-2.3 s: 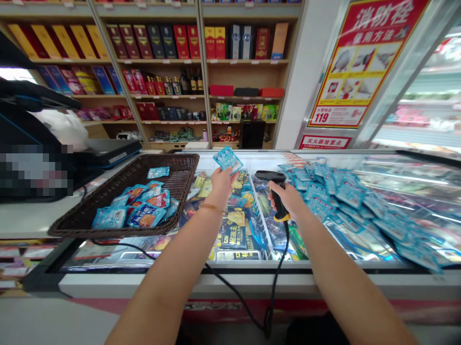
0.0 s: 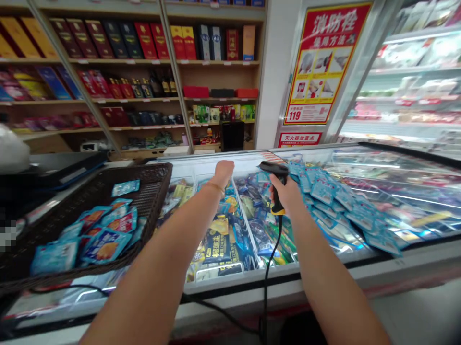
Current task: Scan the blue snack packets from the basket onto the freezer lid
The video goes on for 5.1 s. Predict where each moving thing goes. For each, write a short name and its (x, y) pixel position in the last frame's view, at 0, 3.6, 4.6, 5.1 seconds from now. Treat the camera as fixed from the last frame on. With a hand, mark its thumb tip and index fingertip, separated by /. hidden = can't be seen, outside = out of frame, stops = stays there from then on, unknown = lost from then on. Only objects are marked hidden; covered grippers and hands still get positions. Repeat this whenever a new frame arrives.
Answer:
black and yellow barcode scanner: (277, 179) (281, 178) (257, 191) (256, 192)
left hand: (234, 168)/(235, 166) (269, 171)/(265, 173) unknown
right hand: (269, 175)/(274, 182) (274, 173)/(277, 180) (247, 189)/(255, 193) (245, 190)/(254, 195)

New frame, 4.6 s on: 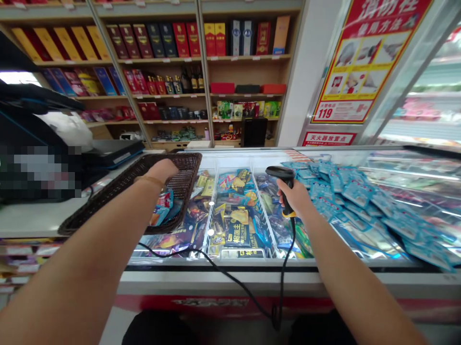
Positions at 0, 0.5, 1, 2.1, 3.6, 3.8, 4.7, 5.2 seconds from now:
black and yellow barcode scanner: (285, 183) (283, 184) (283, 184) (277, 185) (309, 172) (313, 170) (286, 180) (278, 185)
blue snack packet: hidden hidden (173, 161) (232, 172) (290, 165) hidden hidden hidden
right hand: (274, 180)/(282, 186) (272, 181)/(281, 187) (273, 181)/(280, 187) (267, 182)/(274, 189) (300, 169)/(304, 175) (304, 168)/(306, 171) (277, 178)/(283, 184) (269, 182)/(274, 189)

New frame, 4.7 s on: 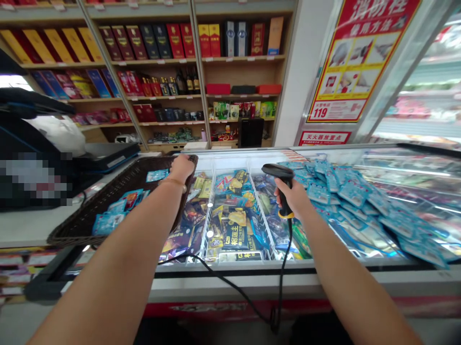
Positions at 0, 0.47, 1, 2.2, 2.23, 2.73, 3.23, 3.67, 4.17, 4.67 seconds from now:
black and yellow barcode scanner: (282, 181) (274, 186) (278, 182) (272, 188) (272, 188) (270, 188) (265, 188) (267, 187) (354, 175) (386, 177)
blue snack packet with navy front: (178, 176) (179, 176) (237, 151) (242, 192) (243, 193) (227, 176) (229, 171) (231, 171) (298, 161) (333, 164)
right hand: (273, 179)/(279, 186) (265, 184)/(270, 191) (268, 180)/(275, 187) (262, 186)/(270, 192) (263, 186)/(270, 191) (261, 187)/(268, 192) (258, 191)/(262, 196) (258, 191)/(266, 198) (341, 167)/(344, 180) (372, 169)/(376, 180)

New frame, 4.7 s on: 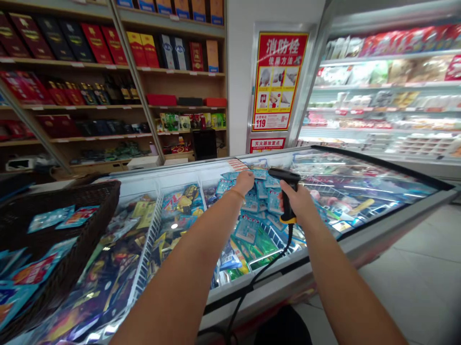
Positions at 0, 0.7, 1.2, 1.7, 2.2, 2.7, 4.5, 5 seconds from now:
black and yellow barcode scanner: (287, 186) (191, 201) (193, 211) (191, 212) (190, 212) (188, 214) (202, 204) (200, 208)
blue snack packet with red front: hidden hidden (82, 220) (111, 214) (146, 206) (146, 202) hidden hidden
left hand: (256, 177)/(253, 180) (104, 193)/(103, 186) (103, 221)/(91, 219) unknown
right hand: (278, 180)/(283, 189) (179, 200)/(192, 205) (181, 212)/(194, 216) (178, 213)/(191, 216) (179, 215)/(191, 220) (178, 218)/(190, 222) (191, 206)/(203, 210) (189, 210)/(200, 214)

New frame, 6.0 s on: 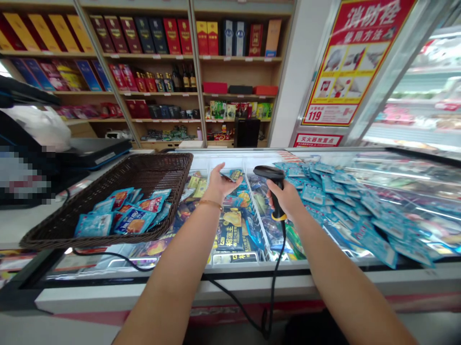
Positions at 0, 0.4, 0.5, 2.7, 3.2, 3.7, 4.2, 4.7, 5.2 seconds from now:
black and yellow barcode scanner: (274, 182) (268, 185) (265, 185) (311, 172) (271, 186) (267, 188) (277, 182) (273, 183) (267, 187)
blue snack packet with red front: (150, 204) (150, 204) (150, 204) (150, 204) (150, 204) (154, 196) (216, 144) (228, 179) (231, 174)
left hand: (225, 160)/(230, 164) (232, 171)/(227, 171) (233, 171)/(228, 171) (258, 162)/(259, 168) (166, 190)/(159, 189) (164, 187)/(157, 183) (211, 131)/(213, 140) (229, 171)/(229, 175) (233, 171)/(226, 172)
right hand: (264, 180)/(270, 187) (260, 184)/(263, 191) (258, 185)/(263, 193) (302, 168)/(307, 176) (262, 184)/(266, 188) (259, 187)/(265, 192) (268, 179)/(274, 189) (265, 182)/(267, 186) (259, 187)/(264, 194)

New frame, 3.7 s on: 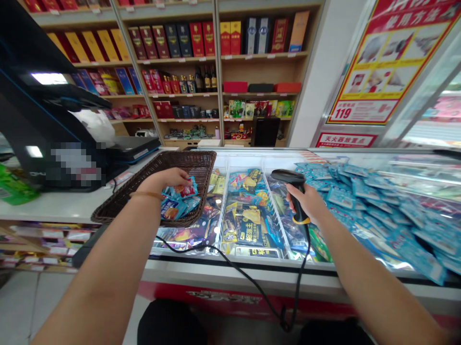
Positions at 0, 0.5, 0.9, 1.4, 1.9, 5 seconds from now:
black and yellow barcode scanner: (293, 187) (303, 182) (300, 182) (293, 186) (291, 187) (287, 190)
blue snack packet with red front: (187, 188) (246, 142) (252, 176) (256, 172) (255, 170) hidden
left hand: (193, 181)/(187, 177) (240, 130)/(241, 139) (253, 169)/(252, 173) (257, 169)/(250, 170) (255, 169)/(252, 167) (199, 179)/(188, 174)
right hand: (284, 185)/(290, 191) (295, 178)/(300, 188) (292, 181)/(292, 185) (285, 186)/(289, 193) (282, 189)/(287, 196) (278, 186)/(284, 192)

